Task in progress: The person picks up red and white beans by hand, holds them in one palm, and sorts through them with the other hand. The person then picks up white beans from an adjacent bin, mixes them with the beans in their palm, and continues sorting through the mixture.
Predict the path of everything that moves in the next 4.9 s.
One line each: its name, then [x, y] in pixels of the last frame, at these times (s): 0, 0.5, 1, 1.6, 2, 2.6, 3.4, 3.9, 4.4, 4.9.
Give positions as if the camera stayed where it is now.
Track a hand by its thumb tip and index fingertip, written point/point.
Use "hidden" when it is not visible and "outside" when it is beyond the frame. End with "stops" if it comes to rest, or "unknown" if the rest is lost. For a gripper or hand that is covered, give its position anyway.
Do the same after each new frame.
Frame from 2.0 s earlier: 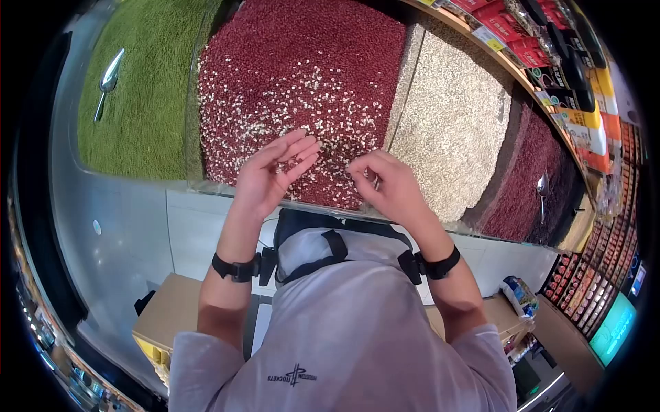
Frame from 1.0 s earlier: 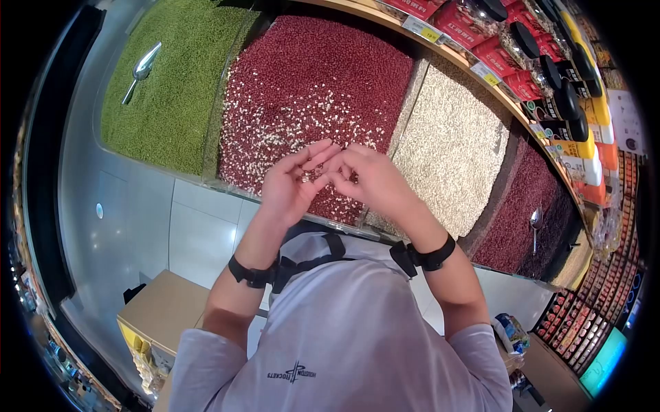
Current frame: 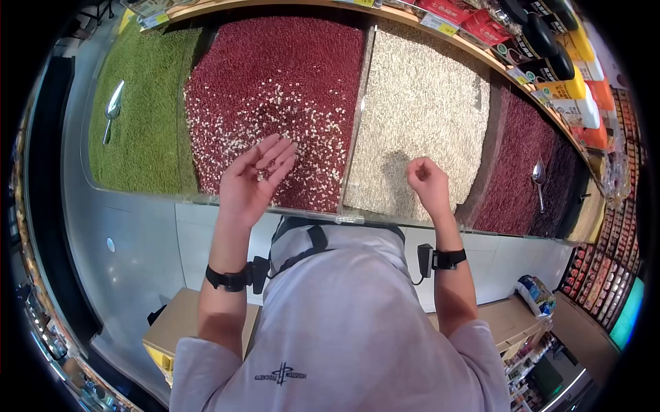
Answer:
handful of red and white beans: [262, 173] [251, 182] [294, 174] [297, 162] [299, 164] [278, 184] [286, 175] [305, 173] stops
left hand: [252, 146]/[276, 136] [245, 156]/[262, 147] [285, 137]/[294, 147] [284, 125]/[309, 128] [263, 124]/[318, 125] [245, 139]/[304, 143] [250, 135]/[305, 137] [276, 132]/[324, 138] [266, 141]/[315, 143] [264, 145]/[314, 145]
right hand: [410, 169]/[411, 168] [439, 159]/[438, 161] [473, 199]/[465, 203] [442, 195]/[440, 191] [347, 177]/[346, 171] [291, 177]/[287, 169] [396, 130]/[398, 125] [347, 169]/[343, 160] [295, 189]/[295, 182] [302, 185]/[298, 175]

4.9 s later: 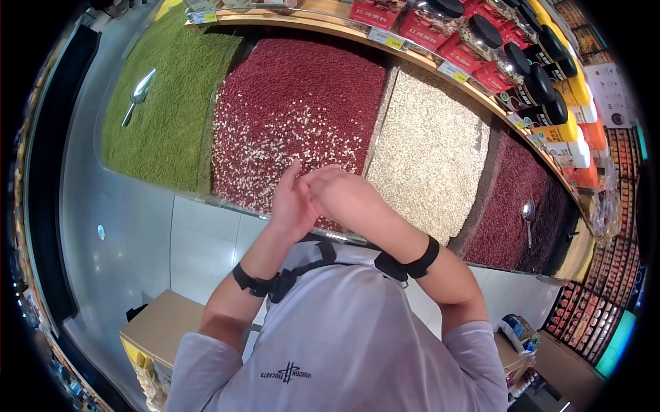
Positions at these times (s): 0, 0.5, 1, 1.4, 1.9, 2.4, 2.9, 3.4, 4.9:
handful of red and white beans: [325, 186] [324, 185] [308, 173] hidden hidden hidden hidden hidden hidden
left hand: [297, 156]/[338, 164] [297, 150]/[341, 158] [303, 154]/[325, 147] [273, 98]/[292, 103] [239, 108]/[256, 89] [217, 150]/[225, 142] [209, 181]/[216, 180] [219, 180]/[227, 172] [262, 147]/[277, 147]
right hand: [324, 197]/[320, 189] [375, 182]/[377, 175] [426, 201]/[428, 198] [427, 215]/[427, 214] [400, 238]/[399, 236] [372, 201]/[372, 198] [277, 179]/[274, 174] [253, 183]/[252, 180] [304, 175]/[299, 164]

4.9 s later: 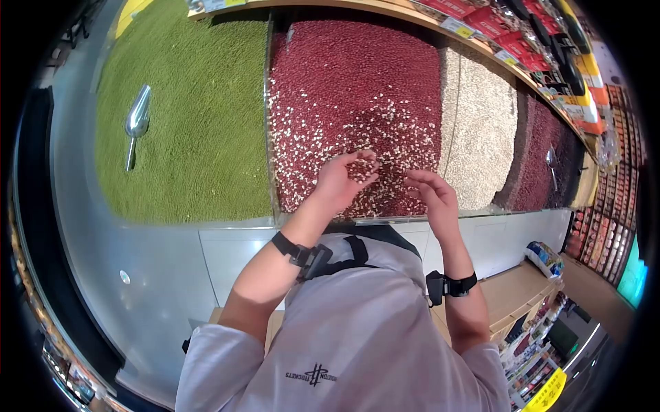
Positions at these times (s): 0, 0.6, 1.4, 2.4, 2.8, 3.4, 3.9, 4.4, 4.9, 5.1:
handful of red and white beans: [360, 169] [345, 165] [372, 161] [366, 169] [368, 166] [377, 171] [410, 177] [427, 175] [443, 167] [453, 171]
left hand: [353, 153]/[370, 150] [342, 141]/[358, 146] [372, 141]/[381, 138] [362, 151]/[369, 145] [364, 146]/[373, 142] [375, 150]/[382, 148] [406, 149]/[413, 149] [431, 153]/[438, 134] [450, 136]/[454, 126] [464, 148]/[463, 131]
right hand: [422, 181]/[411, 170] [424, 192]/[416, 182] [468, 170]/[461, 163] [484, 169]/[476, 164] [483, 174]/[474, 169] [488, 177]/[479, 172] [474, 179]/[465, 176] [477, 184]/[469, 180] [491, 180]/[490, 171] [491, 178]/[492, 170]

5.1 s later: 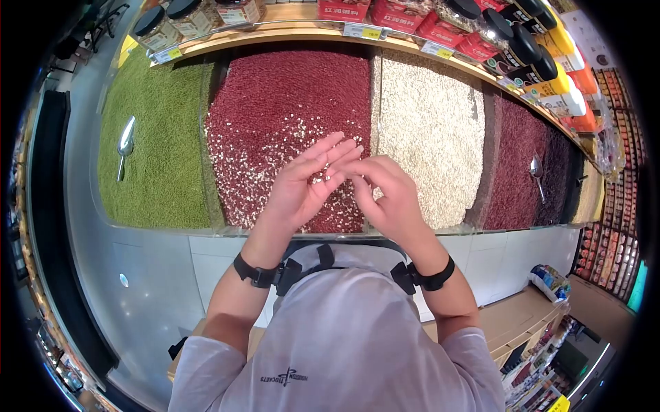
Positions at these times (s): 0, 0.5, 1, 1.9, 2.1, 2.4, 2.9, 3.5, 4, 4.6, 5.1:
handful of red and white beans: [320, 176] [351, 190] [370, 193] [382, 203] [379, 201] [376, 200] [385, 200] [406, 207] [398, 207] [395, 202] [399, 200]
left hand: [321, 150]/[338, 134] [349, 165]/[372, 152] [370, 166]/[389, 154] [378, 175]/[399, 166] [375, 172]/[397, 165] [373, 171]/[394, 166] [387, 170]/[411, 170] [405, 174]/[426, 178] [394, 174]/[413, 182] [397, 170]/[420, 174] [403, 184]/[420, 166]
right hand: [357, 178]/[349, 167] [374, 183]/[374, 177] [390, 188]/[393, 184] [409, 201]/[407, 198] [404, 202]/[403, 195] [400, 196]/[401, 189] [459, 177]/[464, 177] [428, 210]/[429, 200] [420, 206]/[415, 196] [433, 200]/[432, 196] [445, 194]/[445, 186]

